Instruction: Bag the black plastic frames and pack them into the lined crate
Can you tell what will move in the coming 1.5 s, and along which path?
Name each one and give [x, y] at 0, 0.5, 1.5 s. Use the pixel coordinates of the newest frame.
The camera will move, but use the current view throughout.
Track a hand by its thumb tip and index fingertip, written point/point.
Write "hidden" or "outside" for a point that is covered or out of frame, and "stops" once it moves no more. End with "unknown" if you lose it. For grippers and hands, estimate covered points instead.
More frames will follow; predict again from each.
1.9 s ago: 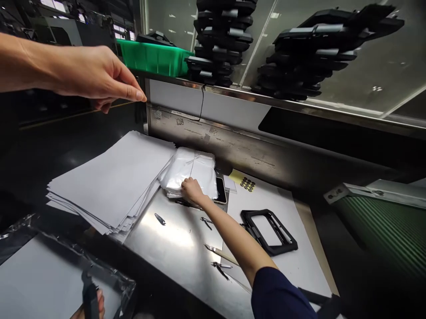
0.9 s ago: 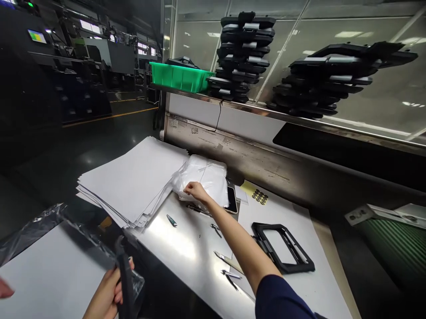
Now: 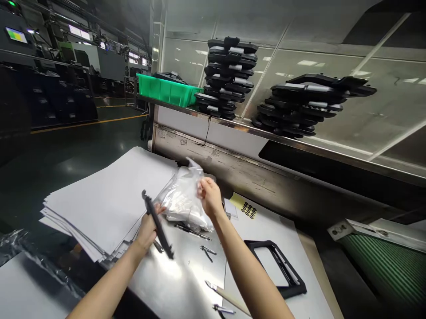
small black plastic frame: [158, 225] outside outside
clear plastic bag: [181, 195] [130, 292] outside
left hand: [160, 204]/[164, 205] [95, 317]/outside outside
right hand: [199, 178]/[196, 183] [164, 256]/[170, 262] outside

